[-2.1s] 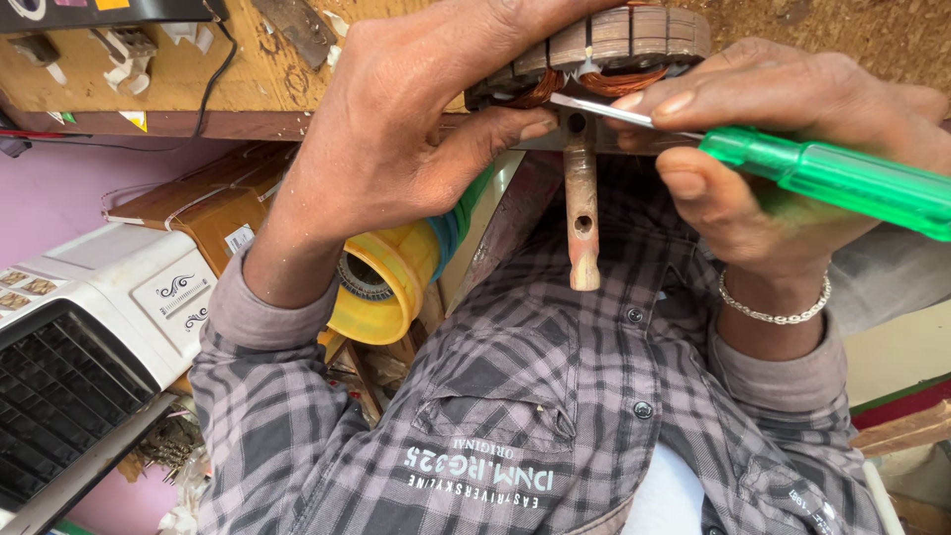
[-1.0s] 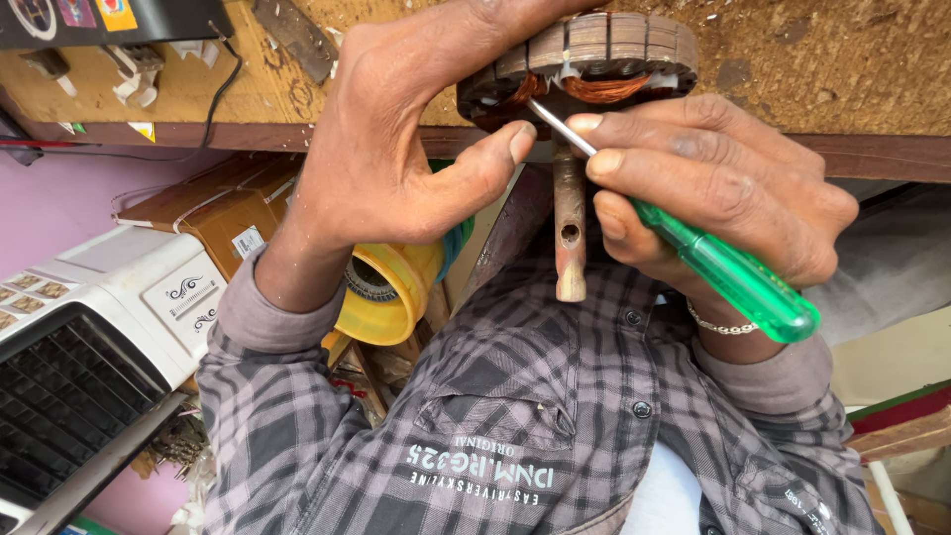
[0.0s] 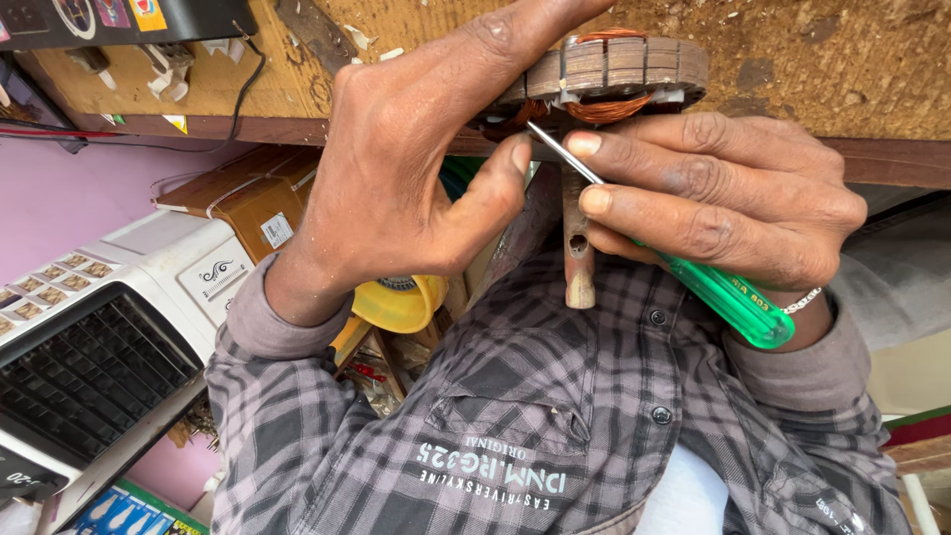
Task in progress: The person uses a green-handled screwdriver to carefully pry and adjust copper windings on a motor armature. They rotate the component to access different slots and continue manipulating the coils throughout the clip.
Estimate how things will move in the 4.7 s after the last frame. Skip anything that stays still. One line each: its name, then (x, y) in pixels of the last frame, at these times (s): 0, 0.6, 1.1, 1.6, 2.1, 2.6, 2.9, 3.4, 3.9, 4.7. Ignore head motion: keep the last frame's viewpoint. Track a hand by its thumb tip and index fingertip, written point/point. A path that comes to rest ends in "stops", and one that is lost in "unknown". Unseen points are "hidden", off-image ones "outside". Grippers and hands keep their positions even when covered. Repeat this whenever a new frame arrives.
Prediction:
green-handled screwdriver: (676, 260) (687, 266) (728, 262) (679, 257) (691, 254) (683, 249) (695, 252) (719, 234) (773, 180) (714, 241)
left hand: (494, 150)/(557, 18) (483, 150)/(546, 24) (478, 153)/(549, 31) (503, 155)/(558, 12) (487, 143)/(560, 33) (484, 143)/(560, 33) (486, 143)/(562, 35) (486, 132)/(571, 41) (529, 142)/(570, 48) (507, 139)/(564, 43)
right hand: (576, 234)/(592, 195) (576, 234)/(612, 177) (612, 242)/(651, 178) (583, 215)/(627, 170) (595, 210)/(623, 166) (580, 199)/(611, 156) (583, 195)/(619, 155) (608, 182)/(631, 143) (666, 173)/(659, 136) (604, 209)/(634, 147)

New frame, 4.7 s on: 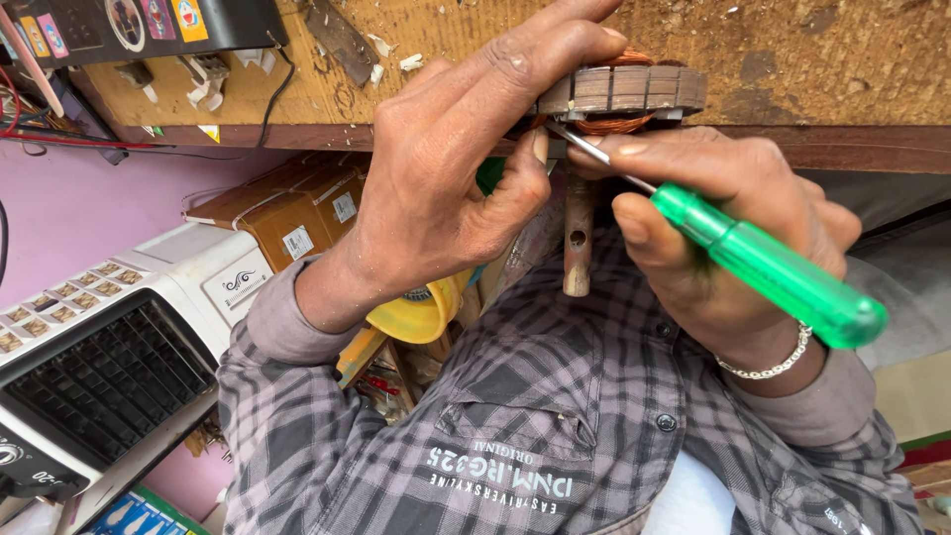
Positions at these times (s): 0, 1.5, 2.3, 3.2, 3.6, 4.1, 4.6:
green-handled screwdriver: (718, 233) (745, 205) (746, 203) (783, 117) (792, 84) (778, 206) (711, 235)
left hand: (519, 142)/(570, 52) (520, 148)/(584, 60) (516, 152)/(577, 51) (547, 148)/(593, 58) (538, 148)/(592, 65) (536, 140)/(588, 47) (527, 150)/(586, 60)
right hand: (610, 205)/(639, 146) (653, 182)/(654, 136) (658, 193)/(664, 137) (727, 133)/(681, 117) (743, 104)/(677, 119) (698, 197)/(686, 136) (616, 210)/(633, 149)

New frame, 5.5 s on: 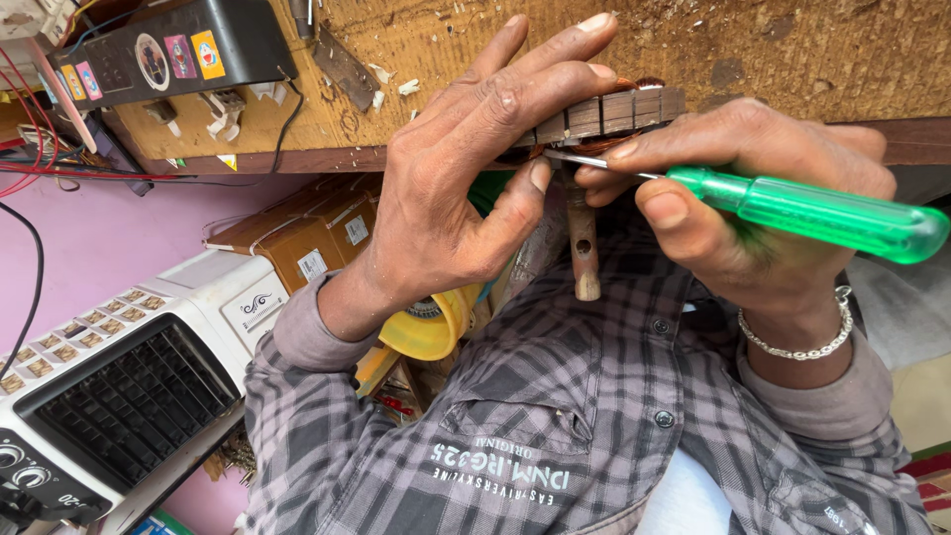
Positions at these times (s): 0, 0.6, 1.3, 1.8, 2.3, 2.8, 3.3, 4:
green-handled screwdriver: (743, 198) (776, 129) (923, 42) outside outside stops
motor armature with copper windings and shaft: (580, 126) (587, 133) (578, 99) (612, 101) (624, 76) (572, 123) (552, 110) (533, 105)
left hand: (531, 169)/(581, 86) (547, 173)/(583, 90) (532, 151)/(462, 11) (536, 158)/(542, 43) (450, 118)/outside (462, 148)/(439, 116) (500, 112)/(460, 85) (472, 117)/(443, 104)
right hand: (652, 189)/(648, 147) (689, 137)/(663, 147) (895, 68)/(895, 36) (708, 111)/(751, 28) (612, 160)/(699, 33) (575, 208)/(681, 113) (551, 233)/(679, 126) (547, 220)/(662, 116)

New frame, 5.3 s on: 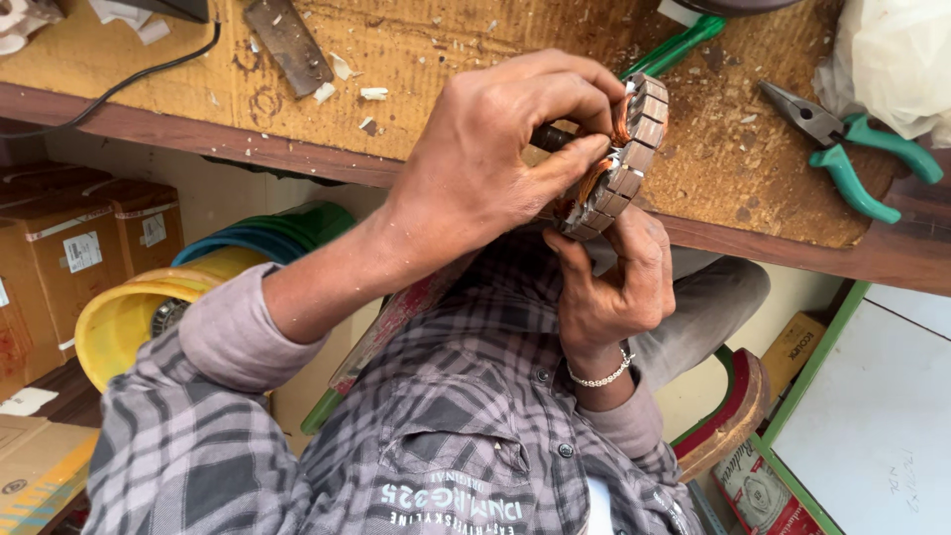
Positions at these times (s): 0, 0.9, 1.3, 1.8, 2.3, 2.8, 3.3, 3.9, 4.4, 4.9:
motor armature with copper windings and shaft: (606, 155) (620, 165) (618, 161) (604, 164) (607, 173) (613, 175) (617, 171) (611, 174) (617, 173) (607, 170)
left hand: (598, 140)/(594, 119) (616, 148)/(607, 142) (604, 164)/(602, 139) (590, 168)/(589, 146) (594, 178)/(594, 161) (608, 190)/(594, 165) (594, 172)/(592, 138) (599, 191)/(593, 170) (600, 177)/(596, 158) (589, 173)/(592, 146)
right hand: (547, 228)/(616, 201) (548, 227)/(609, 219) (584, 289)/(765, 181) (541, 254)/(715, 139) (530, 226)/(698, 156) (533, 223)/(698, 161) (548, 249)/(724, 154) (542, 225)/(690, 169) (537, 222)/(691, 166) (549, 246)/(697, 149)

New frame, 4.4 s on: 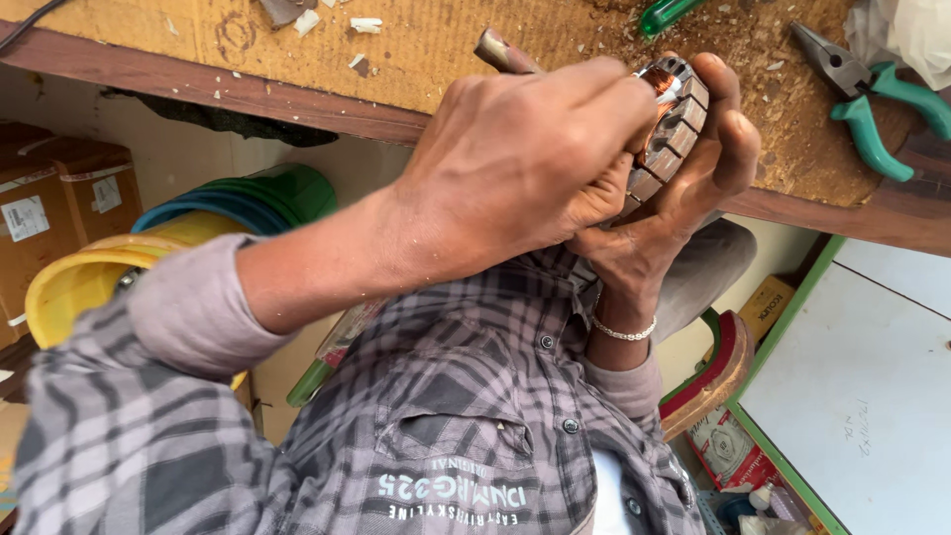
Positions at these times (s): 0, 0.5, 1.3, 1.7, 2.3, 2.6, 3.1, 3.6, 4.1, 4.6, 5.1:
motor armature with copper windings and shaft: (639, 140) (627, 136) (642, 138) (639, 140) (644, 140) (632, 150) (638, 149) (637, 151) (642, 153) stops
left hand: (624, 144)/(621, 121) (615, 139)/(624, 106) (621, 124)/(616, 109) (608, 141)/(618, 112) (613, 147)/(638, 104) (593, 98)/(617, 68) (624, 159)/(649, 117) (602, 109)/(618, 83) (626, 169)/(651, 131) (604, 110)/(608, 91) (615, 153)/(643, 121)
right hand: (538, 193)/(722, 133) (550, 221)/(721, 114) (541, 211)/(729, 118) (544, 227)/(725, 130) (535, 201)/(716, 129) (543, 224)/(718, 128) (556, 237)/(727, 128) (551, 232)/(716, 128) (556, 241)/(719, 137) (542, 232)/(713, 131) (551, 248)/(722, 141)

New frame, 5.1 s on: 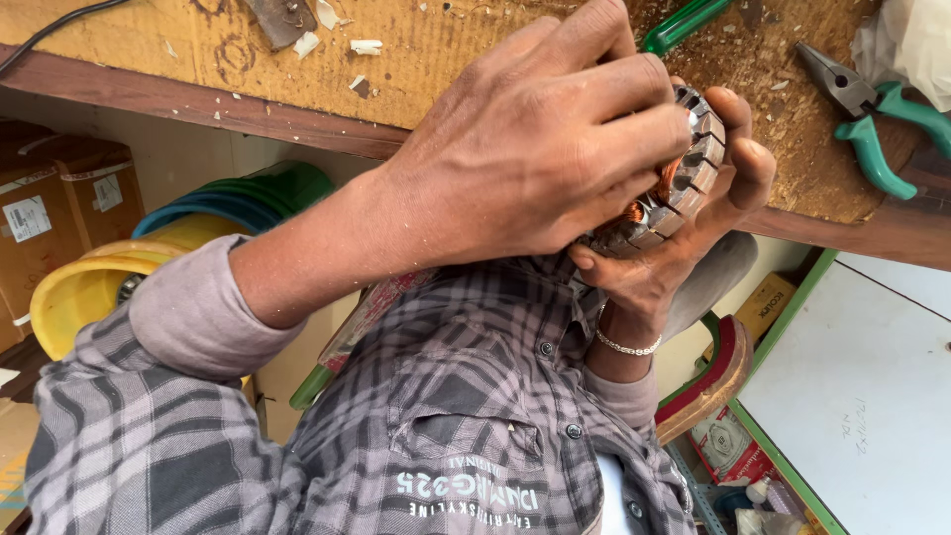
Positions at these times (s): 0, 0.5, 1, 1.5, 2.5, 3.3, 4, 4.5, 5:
motor armature with copper windings and shaft: (654, 172) (647, 186) (645, 182) (693, 156) (781, 62) (770, 54) (790, 74) (817, 67) (800, 67)
left hand: (627, 167)/(656, 135) (617, 154)/(640, 133) (648, 127)/(672, 94) (675, 91)/(705, 17) (724, 86)/outside (756, 80)/outside (767, 101)/(870, 31) (755, 88)/(864, 12) (739, 91)/outside
right hand: (561, 259)/(736, 154) (544, 256)/(725, 160) (567, 262)/(756, 168) (671, 248)/(876, 149) (764, 109)/outside (740, 146)/(795, 78) (855, 154)/(916, 95) (840, 70)/(894, 56) (828, 108)/(817, 86)

